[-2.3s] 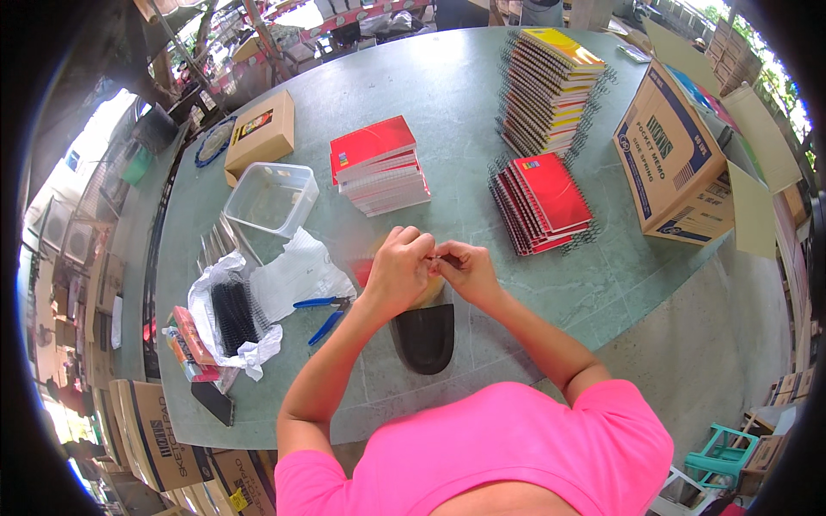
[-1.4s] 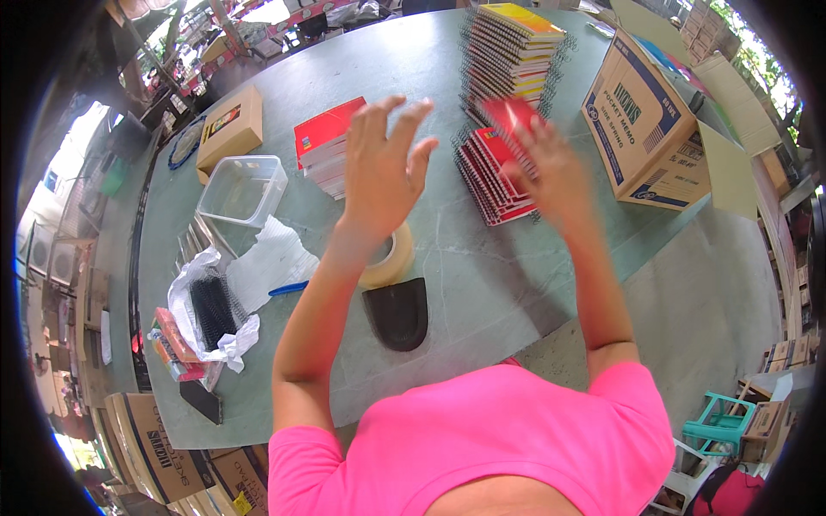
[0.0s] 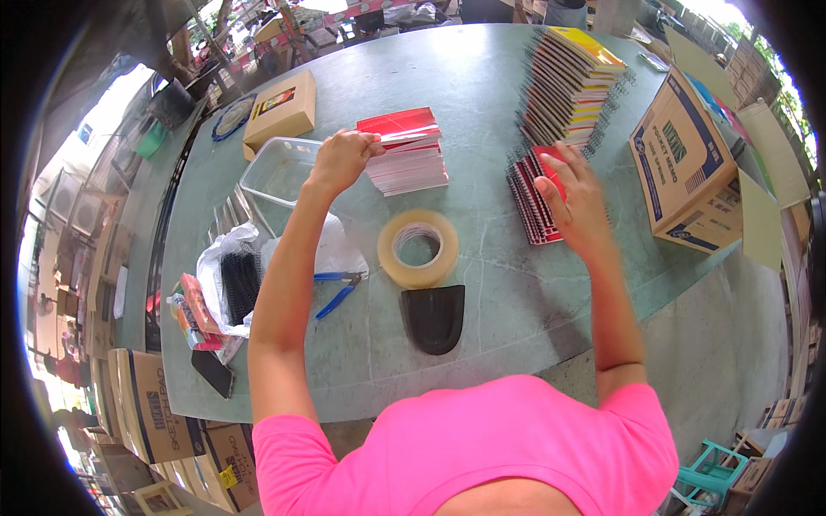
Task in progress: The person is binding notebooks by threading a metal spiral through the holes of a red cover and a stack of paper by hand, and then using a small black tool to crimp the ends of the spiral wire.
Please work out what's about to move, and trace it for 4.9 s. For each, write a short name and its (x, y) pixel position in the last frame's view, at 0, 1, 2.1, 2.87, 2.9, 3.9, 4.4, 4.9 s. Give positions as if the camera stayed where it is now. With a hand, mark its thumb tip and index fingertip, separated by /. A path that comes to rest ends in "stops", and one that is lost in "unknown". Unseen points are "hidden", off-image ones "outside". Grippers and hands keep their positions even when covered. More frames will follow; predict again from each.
red spiral notebook: (398, 125) (411, 232) (424, 233) (406, 229) (404, 231) (412, 232) (429, 223) (430, 224)
black wire spiral: hidden hidden hidden hidden hidden (370, 250) (377, 235) (359, 234)
left hand: (378, 145)/(374, 142) (405, 242)/(397, 216) (263, 257)/(249, 258) (306, 238)/(310, 238) (317, 239)/(320, 237) (380, 248)/(371, 237) (368, 247)/(363, 242) (401, 272)/(383, 266)
right hand: (534, 185)/(548, 155) (429, 237)/(419, 228) (416, 247)/(411, 244) (397, 237)/(388, 228) (399, 235)/(390, 227) (412, 239)/(394, 232) (389, 236)/(389, 226) (394, 231)/(395, 219)

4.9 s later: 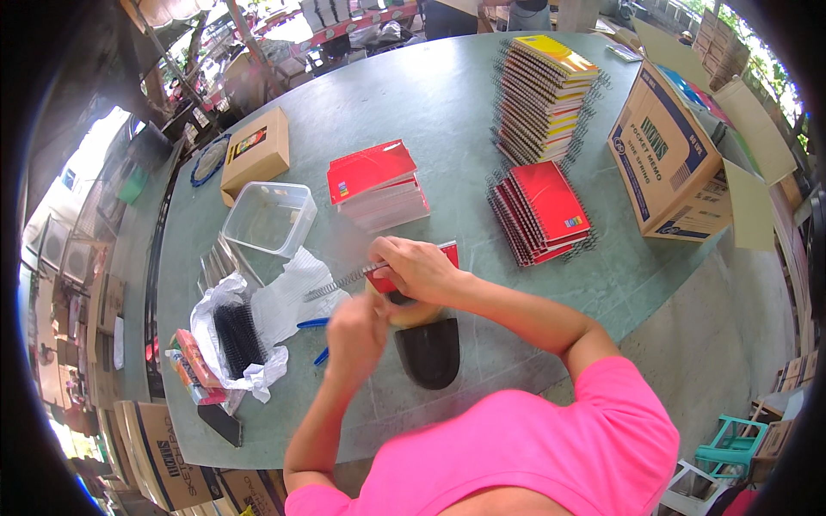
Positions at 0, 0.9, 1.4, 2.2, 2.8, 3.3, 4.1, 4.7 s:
red spiral notebook: (412, 268) (414, 264) (418, 269) (426, 267) (401, 284) (416, 277) (414, 279) (408, 282)
black rounded pad tool: (429, 352) (371, 297) (388, 297) (400, 289) (447, 355) (437, 355) stops
black wire spiral: (343, 281) (336, 278) (339, 285) (357, 270) (374, 284) (398, 277) stops
left hand: (390, 313)/(371, 308) (353, 287)/(344, 261) (368, 292)/(365, 266) (384, 282)/(378, 251) (446, 348)/(442, 322) (404, 285)/(400, 268) (406, 283)/(400, 269) (398, 282)/(393, 265)
right hand: (377, 274)/(377, 262) (426, 261)/(417, 253) (418, 267)/(409, 261) (423, 277)/(410, 265) (422, 283)/(413, 266) (432, 280)/(425, 271) (422, 277)/(414, 266) (416, 277)/(411, 273)

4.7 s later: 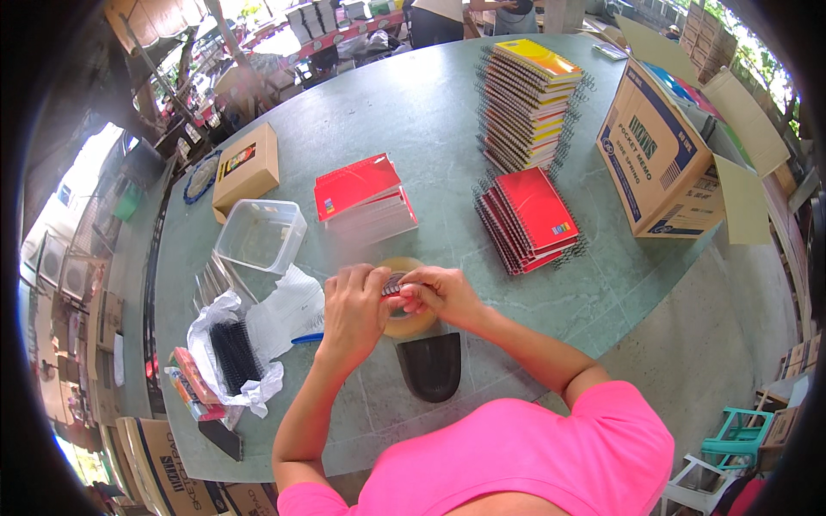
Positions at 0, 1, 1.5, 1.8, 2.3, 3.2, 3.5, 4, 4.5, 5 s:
red spiral notebook: (398, 295) (399, 286) (398, 288) (400, 291) (402, 293) (405, 293) (410, 290) (380, 297) (393, 294) (540, 199)
black wire spiral: (387, 292) (388, 287) (392, 286) (395, 288) (393, 284) (403, 280) (408, 280) (370, 289) (378, 287) (498, 231)
left hand: (388, 296)/(383, 279) (391, 295)/(384, 274) (390, 294)/(385, 274) (392, 297)/(390, 283) (393, 290)/(390, 281) (401, 288)/(392, 271) (408, 287)/(402, 272) (431, 285)/(431, 274) (444, 304)/(445, 281) outside
right hand: (406, 290)/(401, 286) (408, 288)/(402, 277) (410, 286)/(401, 278) (412, 288)/(404, 288) (415, 279)/(401, 275) (419, 281)/(409, 270) (431, 279)/(423, 269) (433, 284)/(430, 277) (439, 293)/(424, 274) (577, 178)/(563, 173)

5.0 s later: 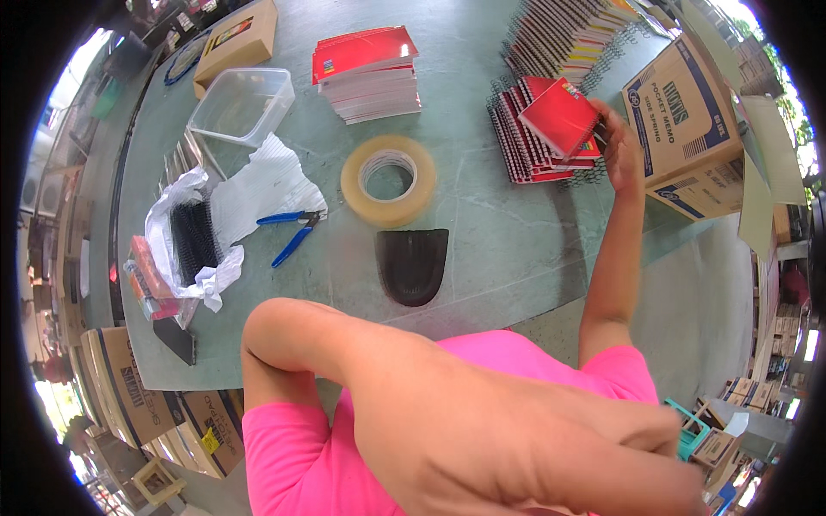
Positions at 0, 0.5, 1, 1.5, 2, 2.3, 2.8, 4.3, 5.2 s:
red spiral notebook: (364, 52) (364, 52) (365, 45) (436, 106) (382, 165) (388, 162) (390, 158) (388, 160) (392, 170)
black wire spiral: (515, 130) (609, 123) (540, 123) stops
black wire spiral: hidden hidden hidden hidden hidden hidden (348, 171) (343, 157) (323, 170)
left hand: outside/(626, 512) (517, 320)/(554, 278) (372, 89)/(373, 69) (392, 149)/(400, 142) (222, 219)/(213, 228) (206, 210)/(200, 210) (338, 182)/(341, 168) (340, 167)/(333, 158) (325, 177)/(317, 169)
right hand: (607, 109)/(590, 100) (590, 89)/(590, 78) (578, 94)/(585, 78) (440, 92)/(429, 87) (379, 163)/(391, 156) (377, 165)/(382, 153) (372, 150)/(365, 145) (373, 157)/(364, 154) (351, 167)/(349, 155)

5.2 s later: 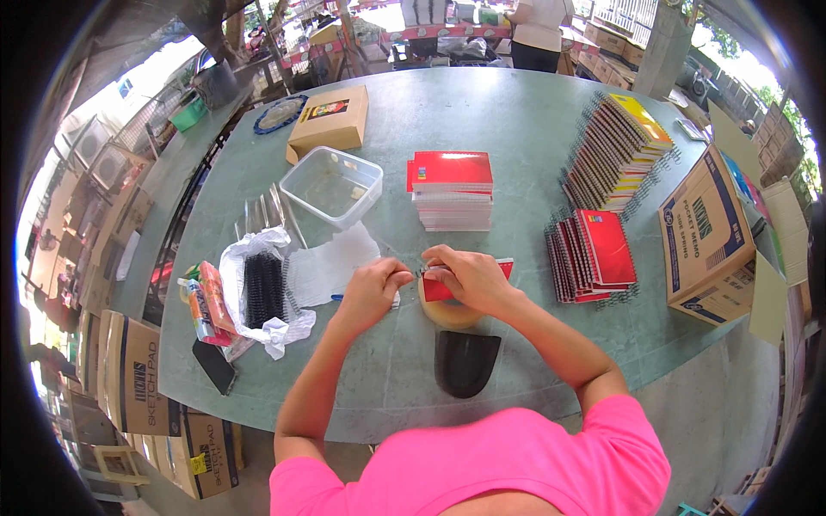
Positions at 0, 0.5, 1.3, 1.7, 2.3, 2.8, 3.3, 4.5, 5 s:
red spiral notebook: (465, 280) (451, 278) (461, 273) (472, 274) (452, 271) (453, 273) (464, 276) (612, 235) (605, 233)
black rounded pad tool: (465, 362) (468, 360) (450, 317) (438, 248) (453, 375) stops
black wire spiral: (408, 268) (406, 266) (421, 263) (467, 263) (441, 259) (442, 258) (454, 267) (594, 237) (586, 237)
left hand: (409, 275)/(403, 266) (454, 343)/(443, 314) (441, 295)/(450, 272) (440, 264)/(449, 237) (539, 368)/(556, 346) outside (475, 272)/(473, 253) (496, 273)/(502, 261) (443, 192)/(443, 178)
right hand: (433, 271)/(432, 261) (446, 271)/(443, 255) (480, 272)/(473, 260) (477, 278)/(468, 266) (474, 273)/(468, 263) (482, 263)/(470, 252) (481, 285)/(479, 279) (596, 272)/(609, 240) (588, 271)/(600, 243)

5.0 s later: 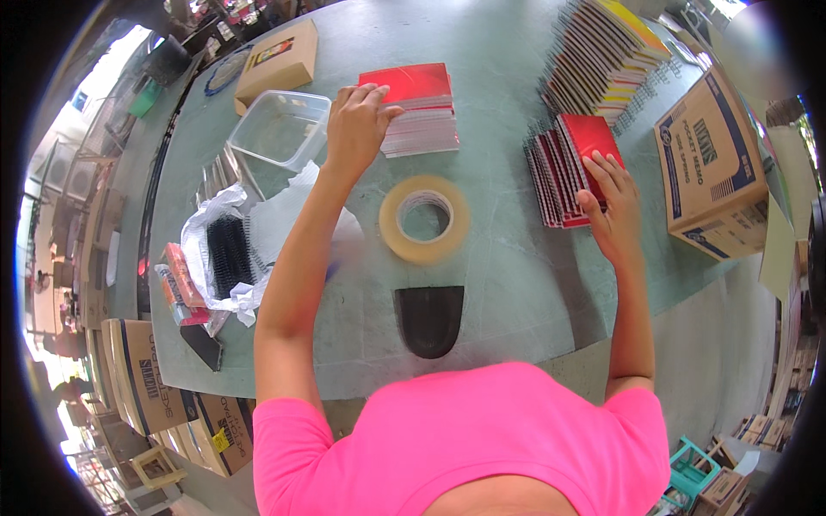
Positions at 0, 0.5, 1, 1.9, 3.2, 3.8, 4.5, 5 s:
red spiral notebook: (407, 84) (446, 86) (439, 180) (425, 190) (434, 210) (436, 204) (458, 207) (421, 222)
black rounded pad tool: (430, 320) (430, 320) (430, 320) (430, 320) (435, 318) (344, 203) (418, 237) (454, 288)
black wire spiral: hidden hidden hidden (371, 200) (353, 219) (401, 195) (349, 217) (401, 223)
left hand: (394, 114)/(393, 98) (401, 113)/(406, 107) (258, 225)/(241, 232) (371, 209)/(373, 200) (430, 293)/(410, 275) (353, 219)/(354, 186) (403, 230)/(412, 199) (451, 287)/(455, 251)
right hand: (575, 192)/(588, 159) (565, 148)/(580, 108) (443, 185)/(453, 175) (419, 185)/(404, 179) (395, 204)/(388, 193) (448, 205)/(439, 190) (447, 218)/(434, 203) (444, 222)/(429, 210)

